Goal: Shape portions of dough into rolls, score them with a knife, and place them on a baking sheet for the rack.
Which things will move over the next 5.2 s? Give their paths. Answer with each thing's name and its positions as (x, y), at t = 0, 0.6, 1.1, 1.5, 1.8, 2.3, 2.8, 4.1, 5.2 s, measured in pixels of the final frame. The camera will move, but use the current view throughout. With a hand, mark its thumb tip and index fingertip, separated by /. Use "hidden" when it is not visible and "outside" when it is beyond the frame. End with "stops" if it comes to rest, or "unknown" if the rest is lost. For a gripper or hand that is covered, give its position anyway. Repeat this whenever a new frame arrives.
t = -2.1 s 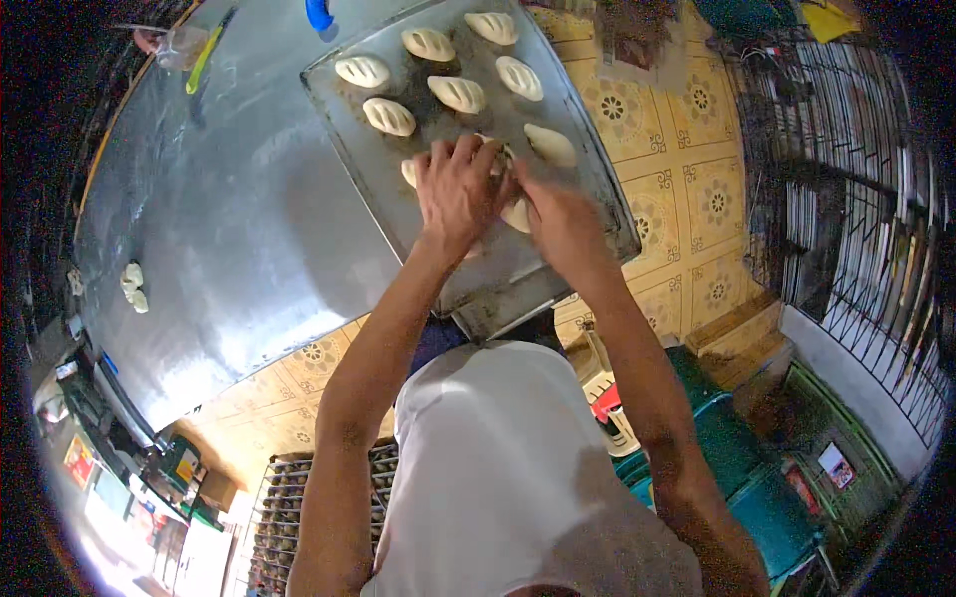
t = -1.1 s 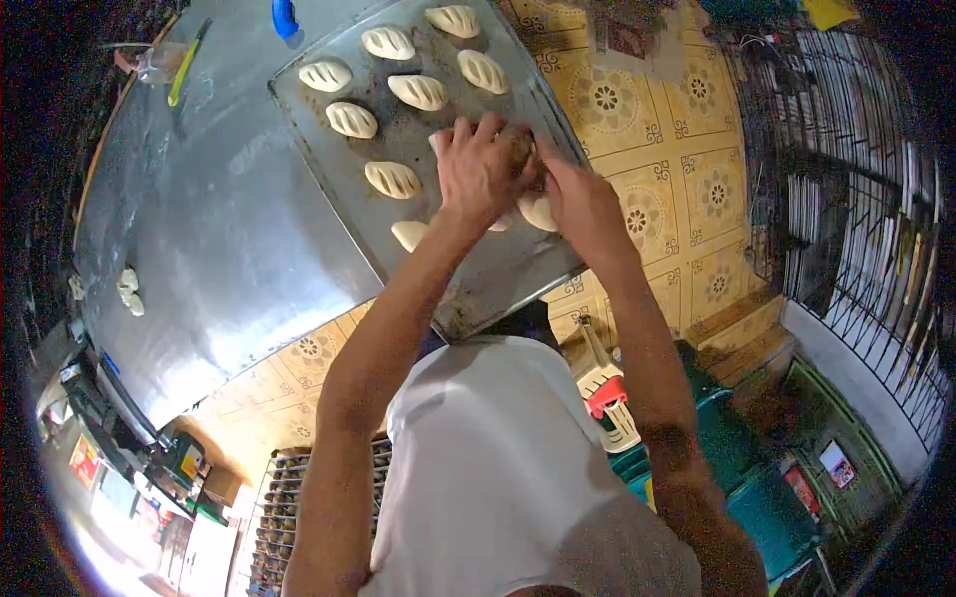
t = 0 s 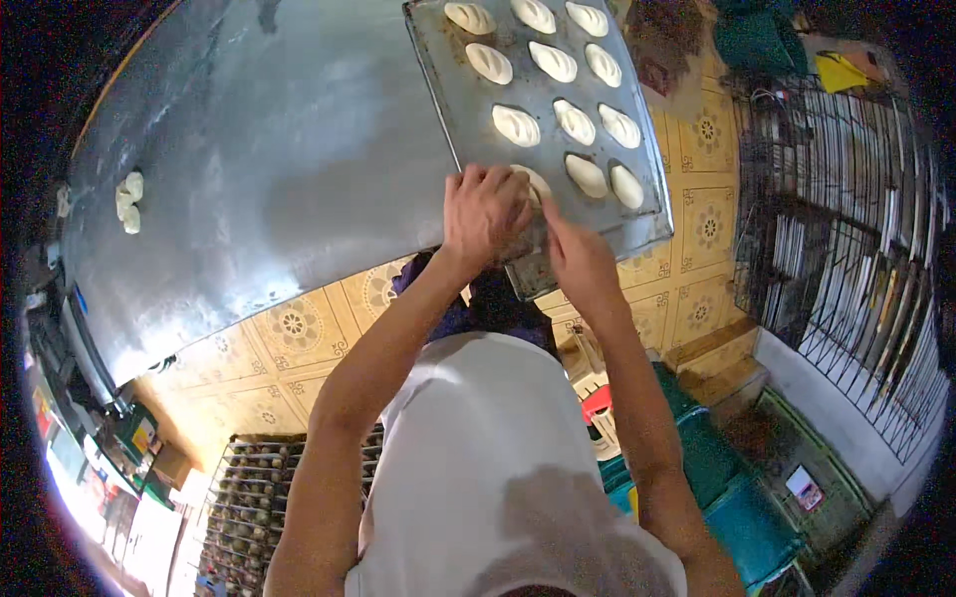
metal baking tray with dough rolls: (541, 122) (541, 122) (541, 122) (541, 122) (541, 122) (541, 122) (546, 117) (382, 292) (430, 595)
red-handled knife: hidden (603, 164) (632, 213) (660, 197) (665, 217) (676, 207) (685, 199) (547, 228) (381, 591)
left hand: (519, 206)/(523, 175) (566, 189)/(571, 160) (579, 200)/(582, 172) (596, 194)/(605, 168) (606, 201)/(616, 173) (627, 207)/(634, 181) (501, 208)/(485, 177) (448, 423)/(446, 408) (485, 589)/(486, 586)
right hand: (556, 235)/(548, 196) (593, 196)/(588, 159) (619, 238)/(614, 201) (641, 236)/(640, 204) (647, 247)/(643, 213) (644, 220)/(644, 186) (658, 203)/(666, 180) (505, 176)/(487, 166) (367, 582)/(364, 578)

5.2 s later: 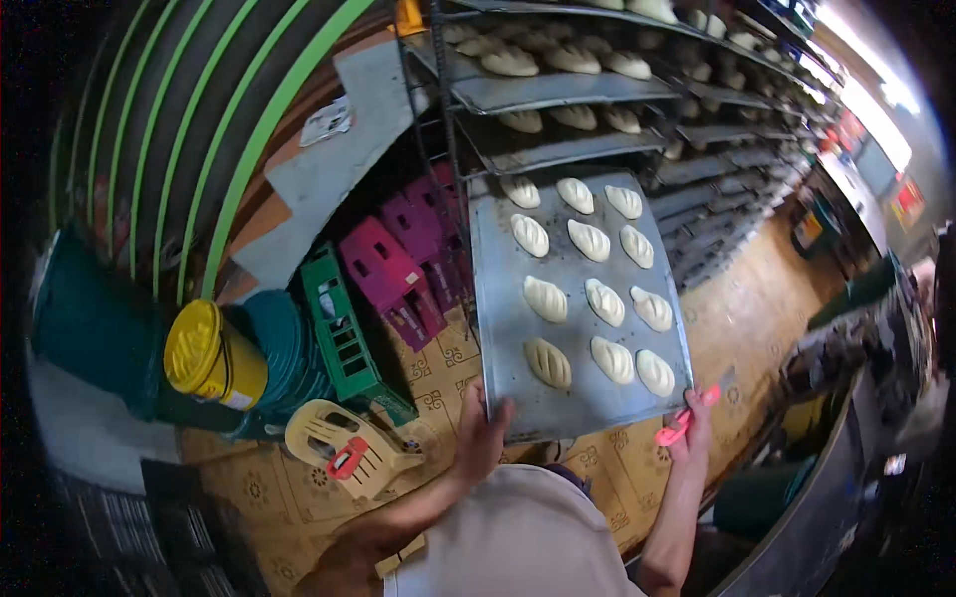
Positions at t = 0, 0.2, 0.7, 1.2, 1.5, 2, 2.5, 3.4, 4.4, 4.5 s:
metal baking tray with dough rolls: (583, 298) (581, 268) (558, 185) (538, 201) (538, 201) hidden hidden hidden hidden hidden
red-handled knife: (687, 418) (704, 359) (632, 213) (658, 413) (653, 515) outside outside outside stops
left hand: (502, 404)/(492, 383) (549, 413)/(515, 351) (489, 224)/(492, 220) (507, 406)/(507, 408) (518, 438)/(519, 436) (594, 509)/(589, 507) outside outside outside outside
right hand: (692, 391)/(689, 381) (697, 335)/(695, 313) (635, 184)/(628, 184) (598, 488)/(597, 493) (547, 586)/(545, 587) outside outside outside outside outside

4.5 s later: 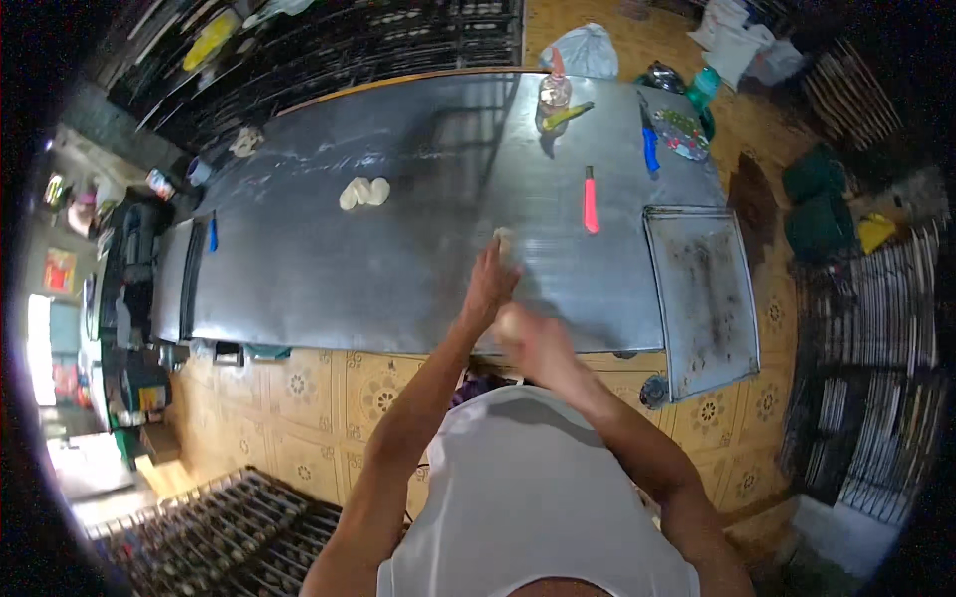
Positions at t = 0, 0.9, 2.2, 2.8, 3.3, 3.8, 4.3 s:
large dough portion: (378, 191) (378, 191) (382, 184) (494, 285) (528, 342) (496, 304) hidden
small dough ball: (503, 239) (513, 199) stops
left hand: (517, 260)/(501, 242) (526, 293)/(516, 311) (385, 192)/(380, 185) (493, 284)/(499, 287) (514, 299)/(508, 320) (498, 316)/(492, 297) (500, 294)/(495, 301)
right hand: (496, 351)/(493, 323) (528, 335)/(530, 330) (530, 331)/(536, 320) (504, 313)/(509, 276) (524, 336)/(524, 326) (495, 337)/(504, 300) (493, 317)/(499, 305)

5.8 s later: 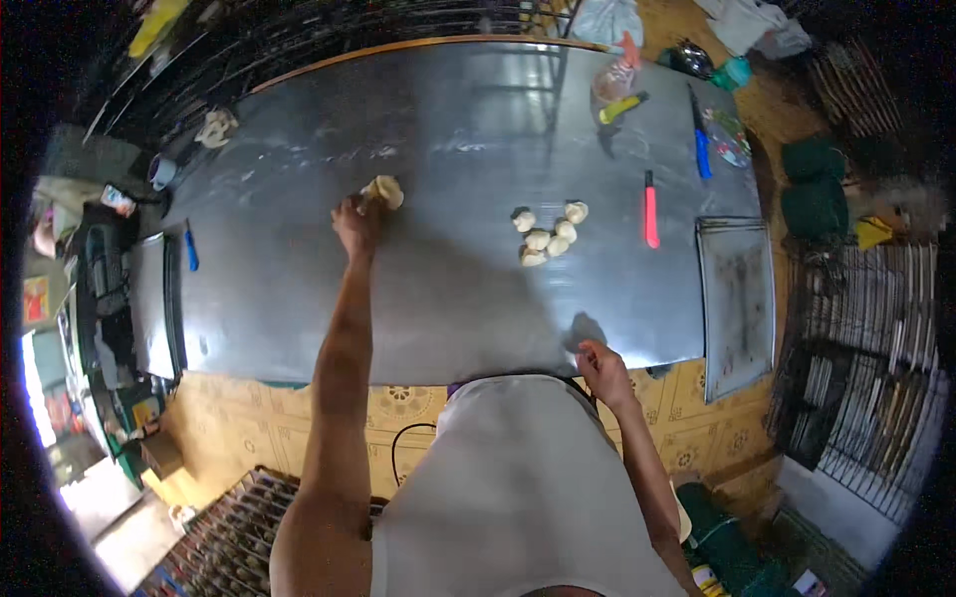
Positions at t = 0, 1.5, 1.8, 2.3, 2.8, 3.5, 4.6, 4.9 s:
large dough portion: (367, 199) (357, 199) (546, 305) hidden hidden hidden hidden hidden
large dough portion: (390, 191) (390, 191) (390, 191) (390, 191) (390, 191) (390, 191) (537, 329) (581, 355)
left hand: (371, 204)/(358, 203) (382, 200)/(373, 193) (529, 307)/(532, 299) (571, 327)/(557, 336) (550, 319)/(539, 296) (551, 309)/(538, 314) (528, 327)/(530, 313) (577, 343)/(572, 334)
right hand: (577, 358)/(580, 345) (585, 380)/(587, 371) (584, 343)/(599, 311) (565, 355)/(565, 338) (585, 352)/(591, 333) (542, 341)/(549, 340) (542, 341)/(544, 320) (581, 367)/(588, 336)

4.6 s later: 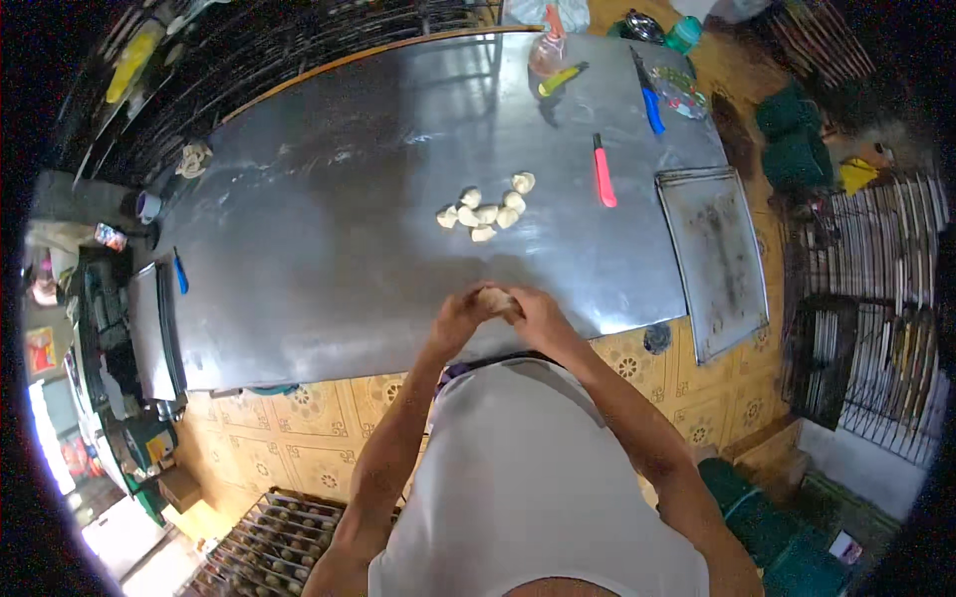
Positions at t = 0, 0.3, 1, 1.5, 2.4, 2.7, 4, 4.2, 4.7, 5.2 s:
large dough portion: (496, 301) (553, 324) (557, 314) hidden hidden hidden hidden hidden hidden hidden
small dough ball: hidden hidden hidden hidden (500, 268) (500, 268) (500, 268) (500, 268) (487, 249) hidden
left hand: (488, 301)/(490, 288) (541, 310)/(536, 304) (499, 281)/(481, 263) (508, 319)/(507, 308) (566, 324)/(553, 330) (551, 301)/(540, 310) (564, 292)/(561, 279) (540, 318)/(534, 308) (488, 264)/(475, 244) (540, 319)/(532, 302)
right hand: (502, 312)/(501, 291) (548, 334)/(550, 302) (541, 338)/(540, 318) (507, 332)/(512, 313) (556, 349)/(560, 326) (552, 345)/(560, 339) (758, 55)/(758, 63) (608, 244)/(606, 227) (594, 267)/(594, 243) (544, 310)/(541, 290)

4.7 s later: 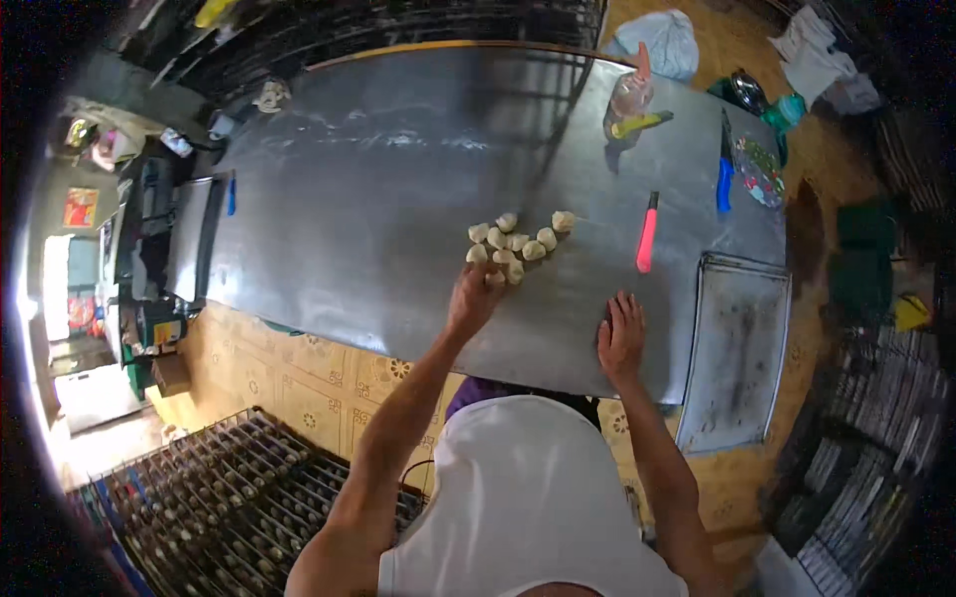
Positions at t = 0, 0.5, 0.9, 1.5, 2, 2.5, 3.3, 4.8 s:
left hand: (502, 286)/(494, 264) (533, 356)/(531, 337) (514, 327)/(510, 315) (555, 295)/(547, 279) (556, 312)/(551, 295) (579, 298)/(577, 281) (607, 270)/(607, 253) (606, 283)/(613, 266)
right hand: (606, 322)/(614, 298) (539, 348)/(543, 328) (646, 368)/(648, 360) (638, 338)/(641, 324) (638, 355)/(636, 344) (654, 329)/(657, 315) (664, 290)/(662, 277) (671, 269)/(670, 255)

